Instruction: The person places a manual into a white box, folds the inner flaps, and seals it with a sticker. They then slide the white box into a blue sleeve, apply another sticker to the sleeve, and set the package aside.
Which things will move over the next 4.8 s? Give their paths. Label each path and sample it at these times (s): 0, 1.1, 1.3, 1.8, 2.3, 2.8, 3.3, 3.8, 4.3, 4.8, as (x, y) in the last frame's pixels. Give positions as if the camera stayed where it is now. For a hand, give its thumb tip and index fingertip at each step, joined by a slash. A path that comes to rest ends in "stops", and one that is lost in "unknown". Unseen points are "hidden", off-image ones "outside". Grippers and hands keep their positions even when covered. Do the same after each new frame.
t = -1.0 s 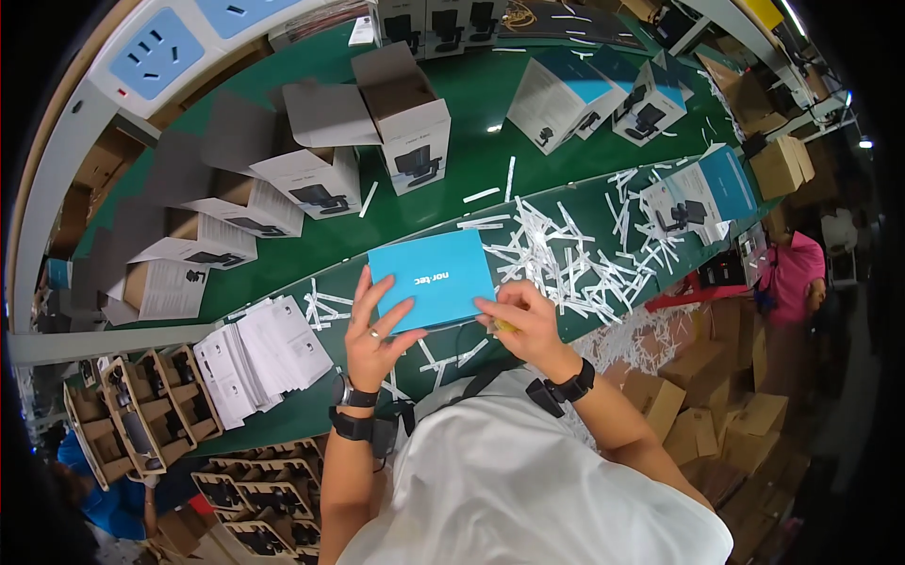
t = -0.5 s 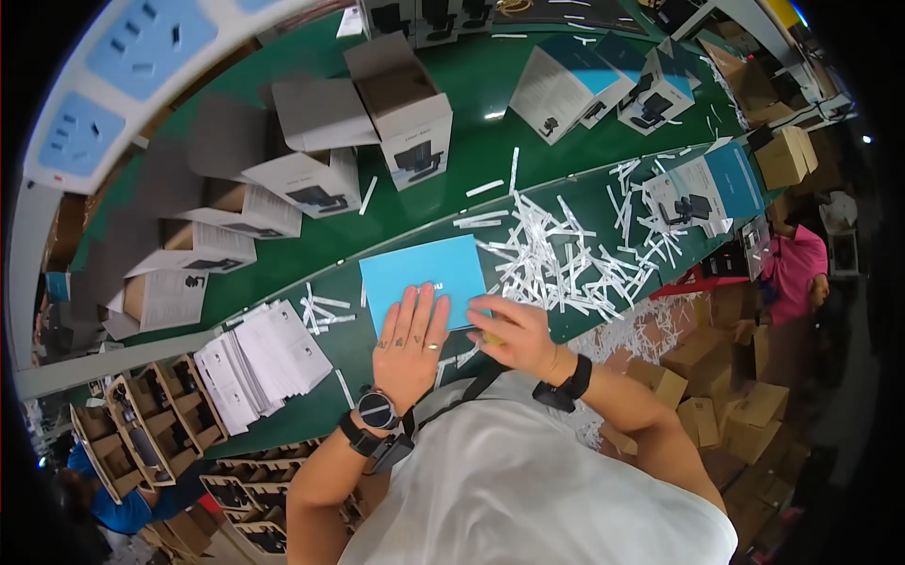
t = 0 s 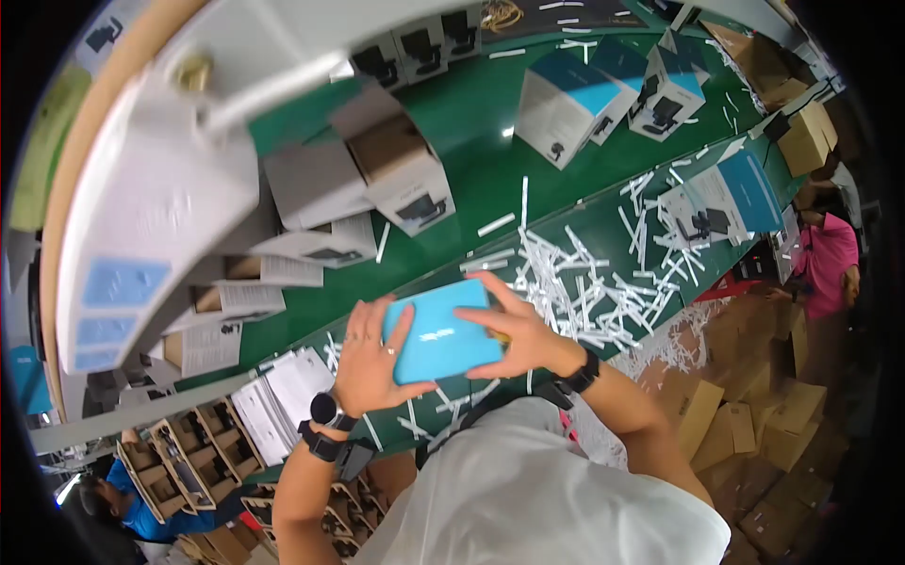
blue-topped nortec box: (441, 332) (517, 145) stops
blue-topped nortec box: (402, 172) (453, 338) (428, 347) (418, 364) (418, 364) (426, 352) (426, 345) (428, 346) (434, 336) (427, 338)
white folded manual: hidden (309, 381) (300, 391) (364, 384) (357, 411) hidden hidden hidden hidden hidden
small yellow hand tool: (501, 339) hidden hidden (526, 381) (550, 358) (532, 372) (511, 326) (499, 330) (387, 341) hidden
left hand: (430, 379)/(408, 307) (323, 393)/(296, 397) (304, 399)/(293, 402) (378, 387)/(354, 381) (371, 402)/(327, 395) (382, 386)/(350, 367) (459, 395)/(436, 354) (459, 394)/(436, 354) (460, 391)/(452, 372) (459, 392)/(441, 362)
right hand: (479, 372)/(465, 313) (500, 345)/(502, 321) (487, 361)/(494, 320) (507, 387)/(508, 374) (523, 364)/(520, 349) (502, 374)/(491, 350) (488, 326)/(497, 316) (475, 329)/(490, 323) (376, 346)/(386, 333) (412, 308)/(420, 302)

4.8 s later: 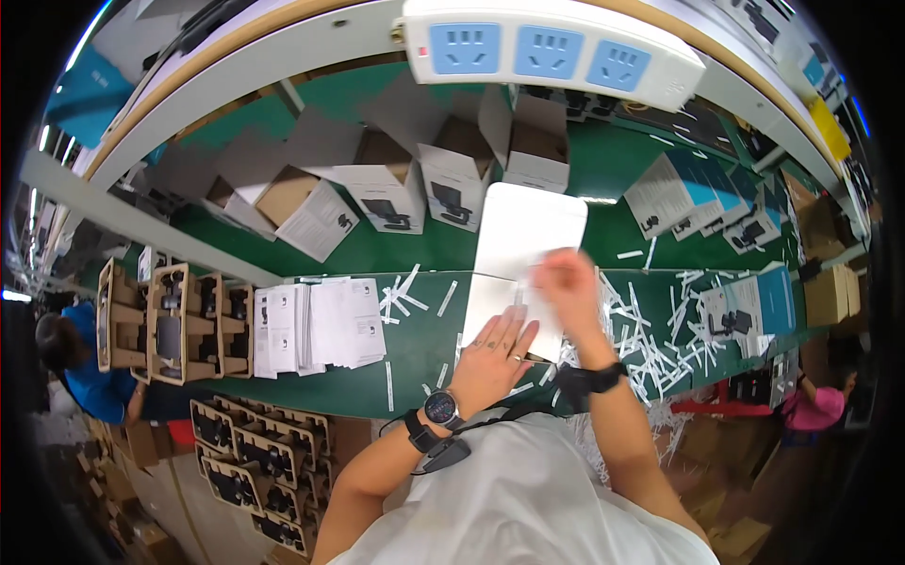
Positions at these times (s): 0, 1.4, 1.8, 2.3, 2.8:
small yellow hand tool: hidden (507, 342) (607, 351) (540, 376) (554, 342)
left hand: (527, 364)/(532, 329) (505, 361)/(498, 329) (504, 351)/(481, 301) (500, 369)/(506, 317) (494, 353)/(503, 288)
right hand: (542, 271)/(549, 270) (493, 355)/(503, 336) (574, 349)/(592, 317) (535, 367)/(533, 345) (523, 359)/(524, 305)

